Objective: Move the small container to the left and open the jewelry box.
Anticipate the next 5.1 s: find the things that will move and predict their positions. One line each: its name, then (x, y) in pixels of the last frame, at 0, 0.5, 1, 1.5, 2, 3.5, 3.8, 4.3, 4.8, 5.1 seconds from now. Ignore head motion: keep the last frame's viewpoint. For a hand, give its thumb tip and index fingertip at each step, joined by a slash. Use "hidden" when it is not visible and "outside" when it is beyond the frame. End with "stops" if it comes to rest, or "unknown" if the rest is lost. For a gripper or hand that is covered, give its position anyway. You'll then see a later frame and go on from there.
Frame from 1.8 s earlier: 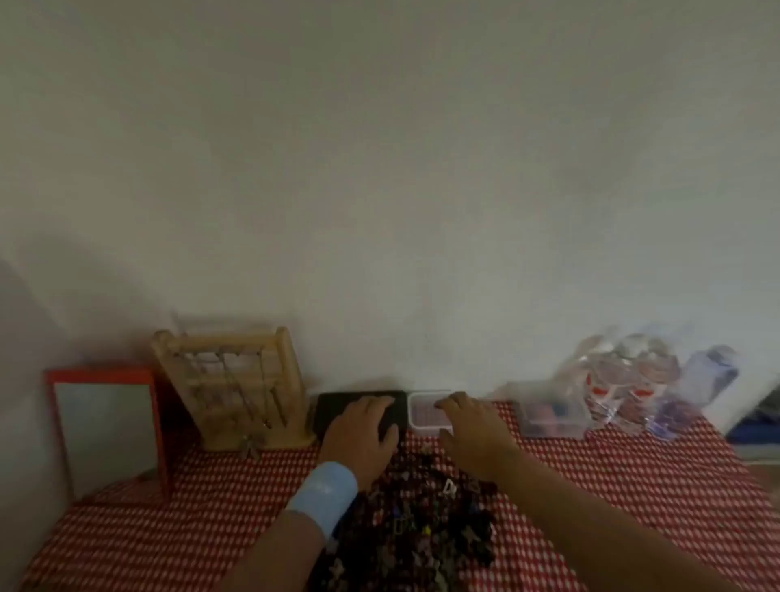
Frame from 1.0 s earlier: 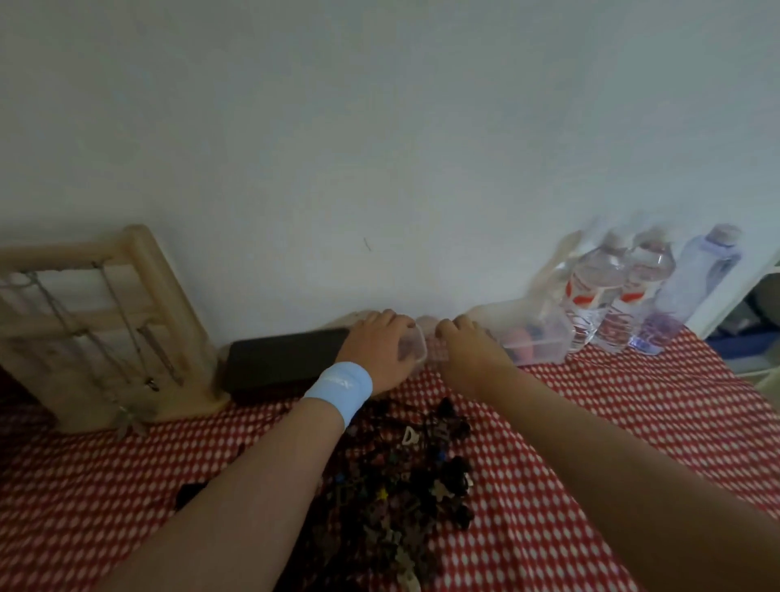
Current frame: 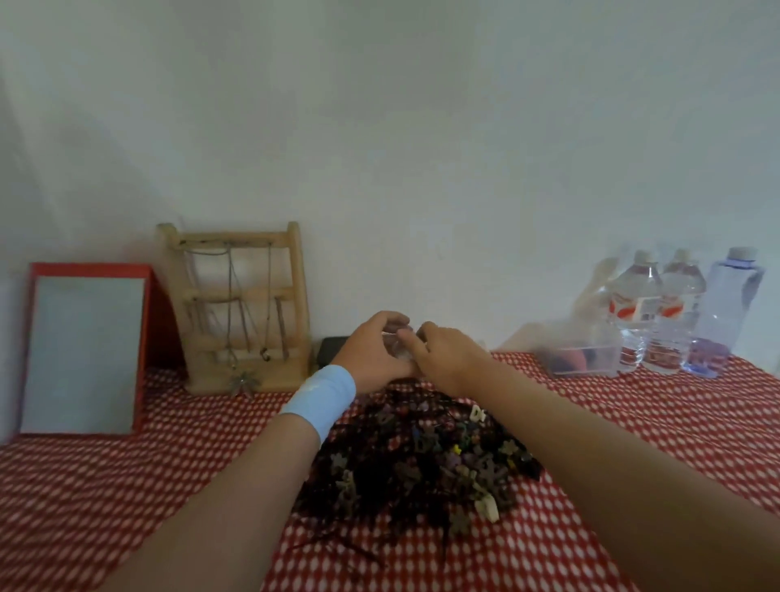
small clear round container: (397, 345) (306, 358) (284, 374) (290, 378) (287, 406) hidden hidden hidden hidden hidden
clear round lid: (400, 337) (306, 349) (302, 360) (313, 356) (448, 342) (521, 393) stops
dark translucent hinged jewelry box: (335, 353) (335, 353) (335, 353) (335, 353) (335, 353) (369, 358) (369, 355) (370, 356) (372, 349) (372, 348)
left hand: (424, 366)/(410, 324) (330, 381)/(328, 347) (297, 389)/(283, 355) (301, 377)/(298, 350) (432, 352)/(433, 338) (337, 361)/(340, 355) (339, 354)/(344, 343) (325, 364)/(346, 339) (324, 346)/(345, 313) (347, 333)/(350, 327)
right hand: (402, 332)/(421, 349) (315, 345)/(327, 356) (301, 329)/(310, 346) (320, 335)/(317, 362) (463, 350)/(457, 344) (402, 364)/(399, 358) (399, 356)/(396, 345) (399, 361)/(391, 334) (400, 370)/(394, 313) (390, 347)/(394, 336)

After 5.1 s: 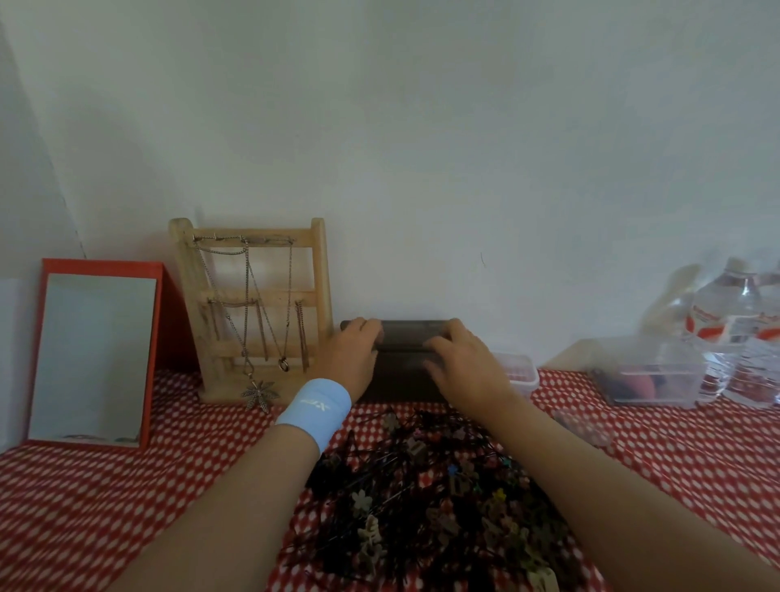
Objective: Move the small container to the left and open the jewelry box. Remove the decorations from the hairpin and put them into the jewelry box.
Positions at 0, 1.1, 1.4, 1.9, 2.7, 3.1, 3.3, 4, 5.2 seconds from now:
left hand: (373, 344)/(377, 338) (384, 387)/(391, 355) (392, 373)/(394, 358) (376, 439)/(390, 426) (385, 418)/(387, 428) (389, 398)/(392, 411) (385, 449)/(391, 432) (382, 377)/(384, 360) (329, 402)/(340, 392)
right hand: (422, 363)/(426, 349) (424, 382)/(415, 354) (415, 365)/(412, 359) (409, 449)/(387, 432) (395, 379)/(387, 385) (386, 425)/(389, 409) (391, 426)/(395, 416) (426, 362)/(407, 345) (363, 414)/(353, 406)

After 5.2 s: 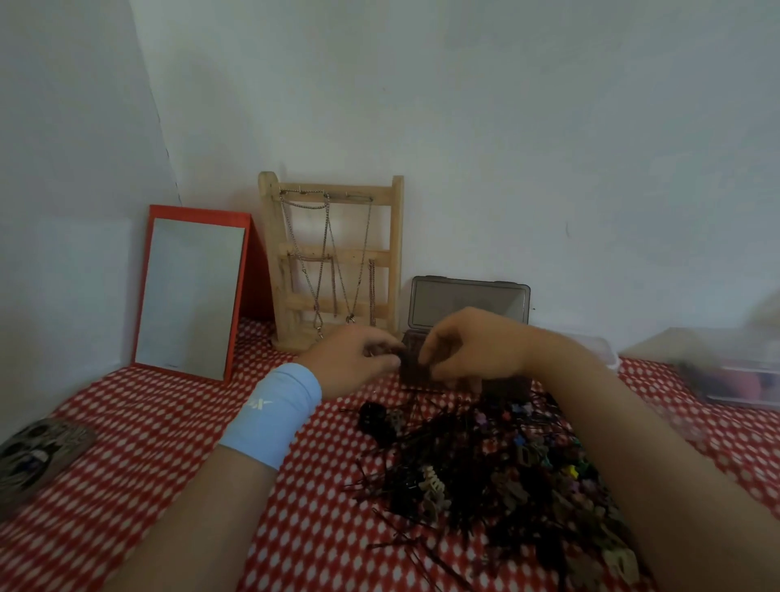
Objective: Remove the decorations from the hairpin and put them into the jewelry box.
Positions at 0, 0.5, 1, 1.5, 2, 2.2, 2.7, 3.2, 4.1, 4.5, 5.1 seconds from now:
cream claw hair clip: (431, 480) (431, 480) (427, 486) (443, 376) hidden hidden hidden hidden hidden hidden hidden
grey-brown claw hair clip: (435, 505) (435, 505) (435, 505) (435, 505) (435, 505) (435, 505) (435, 507) (453, 451) (479, 366) hidden hidden
left hand: (400, 358)/(409, 350) (428, 342)/(433, 331) (405, 416)/(411, 413) (412, 373)/(416, 360) (443, 339)/(446, 319) (442, 380)/(444, 371) (443, 515)/(440, 495) (500, 463)/(527, 450) (490, 376)/(492, 367) (478, 347)/(488, 326) (525, 471)/(523, 445)
right hand: (433, 372)/(424, 364) (446, 344)/(444, 337) (430, 479)/(407, 472) (447, 376)/(432, 378) (475, 334)/(466, 332) (467, 389)/(460, 387) (491, 496)/(480, 473) (532, 412)/(507, 426) (504, 446)/(498, 438) (502, 339)/(492, 329) (528, 450)/(519, 434)

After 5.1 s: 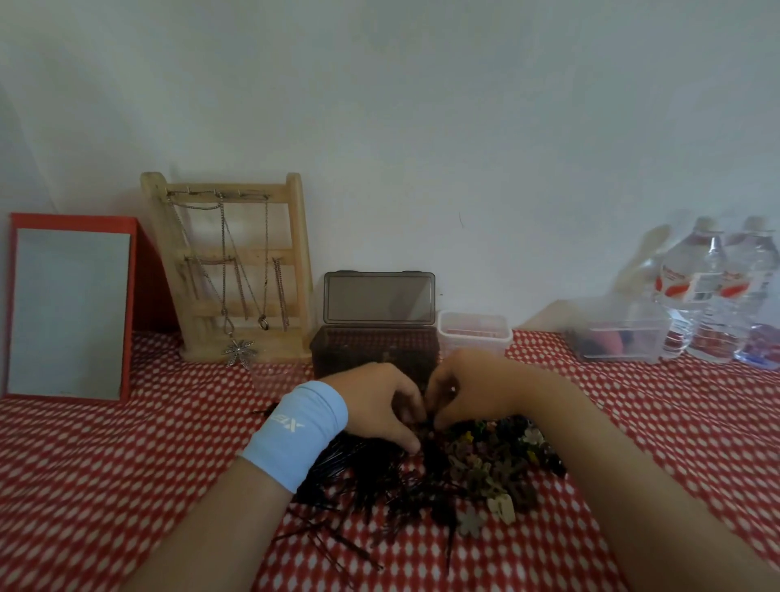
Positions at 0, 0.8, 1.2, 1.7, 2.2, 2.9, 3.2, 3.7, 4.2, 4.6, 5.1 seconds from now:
grey-brown flower hair clip: (469, 522) (469, 522) (469, 522) (469, 522) (469, 522) (469, 522) (469, 522) (464, 513) (418, 437) hidden hidden
left hand: (424, 442)/(425, 419) (427, 423)/(442, 426) (441, 450)/(440, 434) (428, 474)/(455, 472) (434, 473)/(440, 447) (372, 336)/(376, 299) (395, 348)/(402, 327) (467, 498)/(470, 475) (432, 451)/(453, 455) (451, 499)/(447, 481) (438, 462)/(457, 462)
right hand: (429, 423)/(421, 410) (451, 392)/(430, 403) (445, 444)/(456, 439) (434, 447)/(441, 438) (439, 406)/(461, 430) (405, 324)/(380, 301) (432, 338)/(417, 339) (477, 479)/(467, 468) (469, 459)/(459, 455) (465, 449)/(467, 445) (472, 470)/(461, 465)

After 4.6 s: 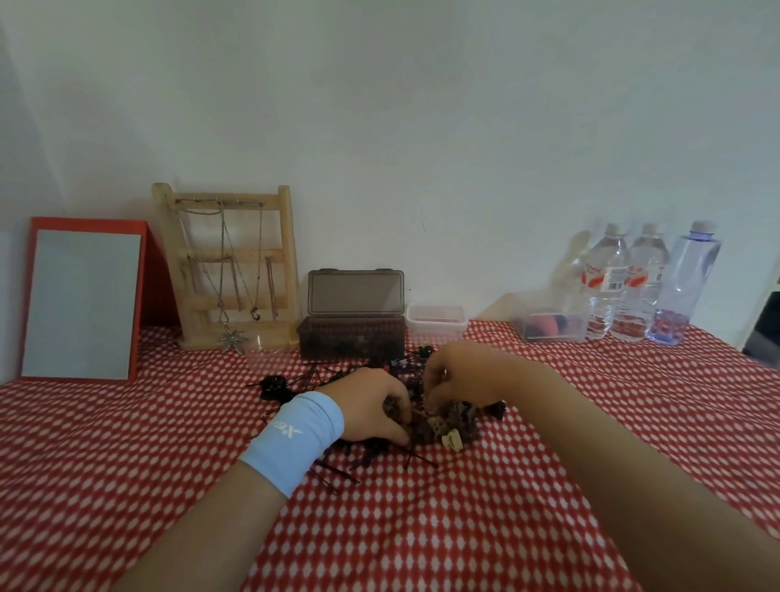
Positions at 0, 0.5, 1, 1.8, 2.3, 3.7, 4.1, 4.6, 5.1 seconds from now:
left hand: (413, 433)/(410, 422) (402, 405)/(417, 404) (420, 410)/(426, 401) (367, 316)/(372, 299) (416, 388)/(419, 387) (443, 415)/(449, 405) (427, 399)/(432, 390) (362, 302)/(363, 291) (424, 323)/(430, 321)
right hand: (425, 399)/(426, 395) (429, 412)/(421, 411) (425, 399)/(423, 402) (387, 315)/(379, 307) (450, 378)/(436, 382) (465, 416)/(446, 407) (443, 379)/(430, 373) (387, 313)/(377, 294) (441, 331)/(421, 330)

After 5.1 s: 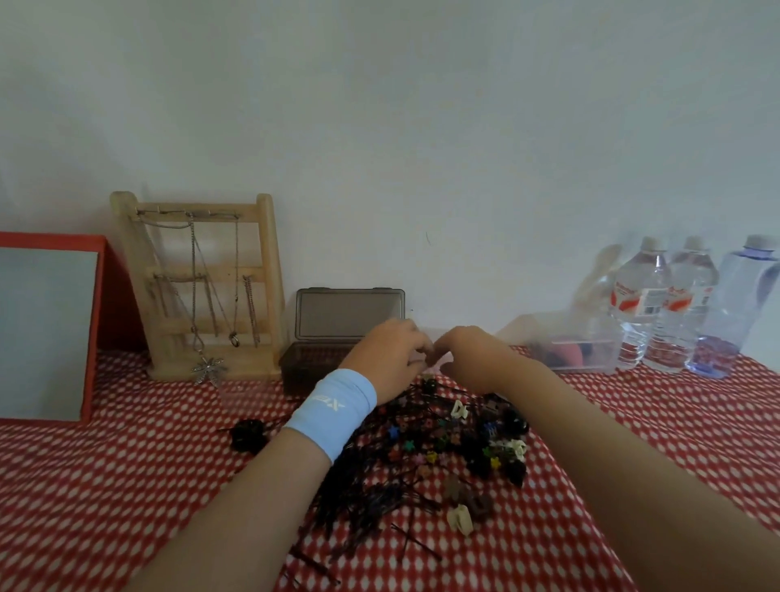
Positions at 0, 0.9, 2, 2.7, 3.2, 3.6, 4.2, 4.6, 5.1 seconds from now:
small clear round container: (245, 397) (245, 397) hidden hidden hidden hidden hidden (268, 401) (307, 401)
black flower hair clip: (247, 435) (247, 435) (247, 435) (270, 407) (326, 341) hidden hidden hidden hidden
left hand: (427, 357)/(434, 354) (412, 338)/(413, 326) (262, 391)/(262, 384) (258, 400)/(262, 391) (270, 442)/(285, 424) (291, 348)/(284, 356) (280, 398)/(250, 363) (282, 401)/(263, 381) (325, 415)/(314, 367)
right hand: (447, 364)/(424, 362) (425, 373)/(425, 377) (264, 403)/(262, 402) (274, 414)/(274, 399) (318, 352)/(320, 331) (287, 377)/(275, 349) (312, 372)/(298, 366) (274, 463)/(272, 453) (331, 417)/(325, 399)

